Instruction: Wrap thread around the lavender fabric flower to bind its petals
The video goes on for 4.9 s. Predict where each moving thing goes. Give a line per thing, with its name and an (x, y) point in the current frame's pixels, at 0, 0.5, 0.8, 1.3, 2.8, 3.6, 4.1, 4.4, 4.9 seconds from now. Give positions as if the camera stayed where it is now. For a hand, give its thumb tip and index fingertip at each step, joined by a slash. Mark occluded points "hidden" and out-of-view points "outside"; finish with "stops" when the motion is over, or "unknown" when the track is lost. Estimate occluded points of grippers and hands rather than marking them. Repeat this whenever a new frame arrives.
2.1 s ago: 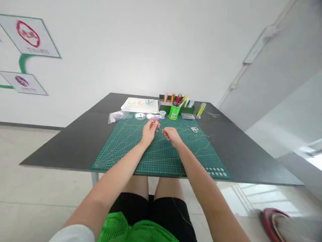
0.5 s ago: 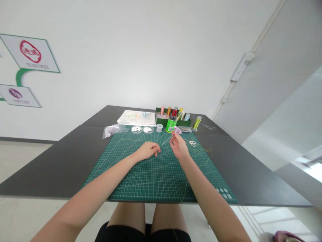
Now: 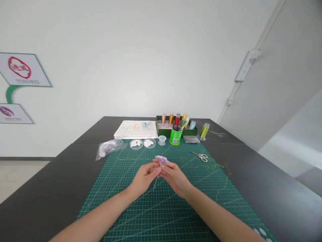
lavender fabric flower on wire stem: (162, 160) (177, 148) (180, 145) (162, 159) (168, 153) (170, 152) (169, 154) (166, 156) (135, 140)
left hand: (162, 167)/(164, 174) (168, 178)/(168, 183) (161, 171)/(162, 175) (162, 172)/(162, 172) (166, 177)/(163, 178) (167, 180)/(163, 181) (166, 176)/(162, 181) (165, 173)/(163, 173) (138, 148)/(140, 145)
right hand: (160, 164)/(157, 163) (174, 152)/(173, 152) (177, 149)/(177, 149) (160, 166)/(158, 165) (167, 159)/(167, 160) (168, 158)/(168, 160) (167, 159)/(166, 161) (163, 163)/(161, 163) (147, 165)/(144, 163)

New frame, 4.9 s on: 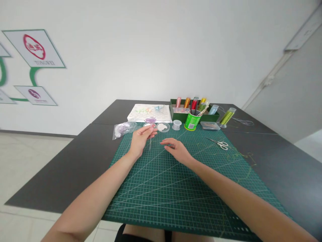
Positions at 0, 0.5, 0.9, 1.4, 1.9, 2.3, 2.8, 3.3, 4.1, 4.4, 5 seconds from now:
lavender fabric flower on wire stem: (151, 121) (122, 108) (144, 119) (179, 144) (181, 152) (182, 153) (181, 152) (180, 154) (190, 165) (191, 168) (173, 141)
thin yellow-green thread: (142, 140) (135, 141) (152, 145) (183, 152) (184, 155) (183, 155) (183, 155) (187, 158) (191, 153) (189, 154) (178, 156)
left hand: (156, 128)/(156, 127) (124, 116)/(129, 114) (146, 123)/(148, 125) (179, 150)/(180, 153) (175, 156)/(176, 163) (175, 152)/(177, 163) (176, 156)/(176, 161) (174, 156)/(174, 160) (181, 165)/(182, 167) (180, 168)/(184, 169) (166, 145)/(168, 146)
right hand: (163, 146)/(160, 144) (134, 142)/(132, 143) (150, 145)/(151, 148) (184, 153)/(182, 156) (186, 156)/(183, 157) (185, 156)/(183, 158) (185, 155)/(183, 157) (187, 158)/(187, 159) (191, 149)/(191, 153) (188, 150)/(189, 153) (183, 160)/(178, 161)

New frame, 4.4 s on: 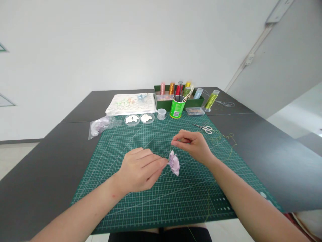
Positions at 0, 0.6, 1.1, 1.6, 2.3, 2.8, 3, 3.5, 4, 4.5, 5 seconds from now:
lavender fabric flower on wire stem: (174, 163) (152, 135) (166, 150) (177, 166) (159, 143) (152, 134) (154, 135) (174, 160) (180, 164) (180, 166) (176, 160)
thin yellow-green thread: (171, 147) (159, 151) (174, 150) (170, 146) (158, 152) (157, 159) (160, 163) (171, 147) (168, 145) (171, 145) (166, 147)
left hand: (161, 164)/(166, 165) (144, 140)/(146, 141) (158, 152)/(160, 154) (166, 166)/(170, 168) (150, 146)/(153, 148) (145, 137)/(148, 142) (147, 138)/(150, 143) (165, 158)/(169, 161) (170, 161)/(173, 166) (171, 165)/(173, 169) (165, 158)/(167, 163)
right hand: (170, 142)/(172, 144) (165, 153)/(161, 156) (179, 148)/(174, 151) (173, 141)/(168, 142) (161, 154)/(157, 156) (164, 167)/(159, 167) (167, 170)/(162, 171) (175, 146)/(171, 145) (170, 141)/(166, 140) (172, 141)/(169, 140) (168, 145)/(165, 144)

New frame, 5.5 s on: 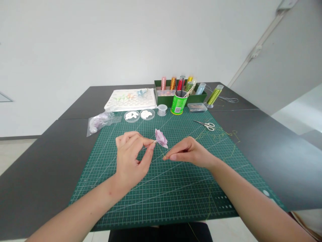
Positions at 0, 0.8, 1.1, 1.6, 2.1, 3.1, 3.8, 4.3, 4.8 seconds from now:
lavender fabric flower on wire stem: (161, 138) (164, 142) (157, 136) (158, 137) (158, 136) (178, 164) (172, 155) (182, 170) (159, 138)
thin yellow-green thread: (162, 155) (164, 159) (168, 147) (162, 142) (156, 153) (171, 144) (173, 164) (167, 146) (159, 149)
left hand: (152, 143)/(153, 148) (155, 143)/(158, 146) (148, 139)/(152, 141) (148, 139)/(152, 142) (149, 139)/(153, 142) (169, 163)/(168, 171) (164, 155)/(164, 163) (173, 168)/(169, 174) (153, 142)/(152, 150)
right hand: (168, 160)/(163, 159) (170, 165)/(164, 166) (170, 136)/(169, 150) (169, 137)/(162, 134) (164, 164)/(153, 161) (177, 140)/(168, 142) (184, 163)/(172, 167) (172, 140)/(163, 142) (164, 149)/(160, 154)

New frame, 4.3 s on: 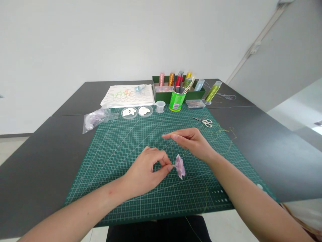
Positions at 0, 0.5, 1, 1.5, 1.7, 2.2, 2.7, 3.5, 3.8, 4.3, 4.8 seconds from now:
lavender fabric flower on wire stem: (180, 167) (157, 135) (152, 130) (168, 152) (173, 161) (173, 162) (164, 143) (156, 131) (155, 129) (155, 130) (158, 133)
thin yellow-green thread: (165, 143) (157, 146) (158, 151) (162, 157) (163, 151) (161, 148) (160, 150) (164, 135) (162, 138) (156, 145) (165, 149)
left hand: (170, 164)/(167, 171) (150, 139)/(149, 147) (149, 134)/(146, 142) (163, 154)/(159, 161) (168, 164)/(163, 170) (169, 165)/(164, 168) (160, 147)/(154, 156) (152, 137)/(152, 141) (151, 136)/(151, 140) (151, 136)/(151, 140) (153, 137)/(154, 142)
right hand: (170, 136)/(161, 139) (162, 146)/(157, 151) (164, 159)/(156, 161) (173, 159)/(161, 163) (175, 145)/(161, 152) (174, 133)/(158, 146) (177, 128)/(165, 157) (179, 121)/(166, 136) (176, 126)/(174, 124) (162, 151)/(155, 150) (170, 151)/(165, 155)

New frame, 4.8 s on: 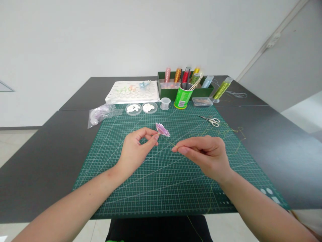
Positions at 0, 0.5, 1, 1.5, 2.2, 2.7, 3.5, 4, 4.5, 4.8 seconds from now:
lavender fabric flower on wire stem: (163, 130) (179, 156) (178, 150) (161, 128) (179, 156) (181, 154) (167, 135) (163, 132) (166, 134) (168, 134)
thin yellow-green thread: (171, 147) (172, 140) (166, 140) (168, 145) (171, 150) (169, 146) (167, 147) hidden hidden hidden
left hand: (158, 134)/(159, 140) (171, 158)/(167, 165) (169, 152)/(166, 158) (156, 133)/(154, 139) (171, 158)/(168, 164) (172, 158)/(169, 163) (160, 141)/(161, 144) (158, 138)/(158, 141) (162, 141)/(162, 145) (162, 141)/(162, 147)
right hand: (175, 149)/(169, 153) (175, 137)/(170, 137) (167, 137)/(164, 139) (172, 149)/(169, 152) (177, 150)/(171, 148) (172, 144)/(167, 144) (175, 146)/(168, 151) (176, 132)/(177, 117) (163, 140)/(162, 141) (163, 140)/(166, 143)

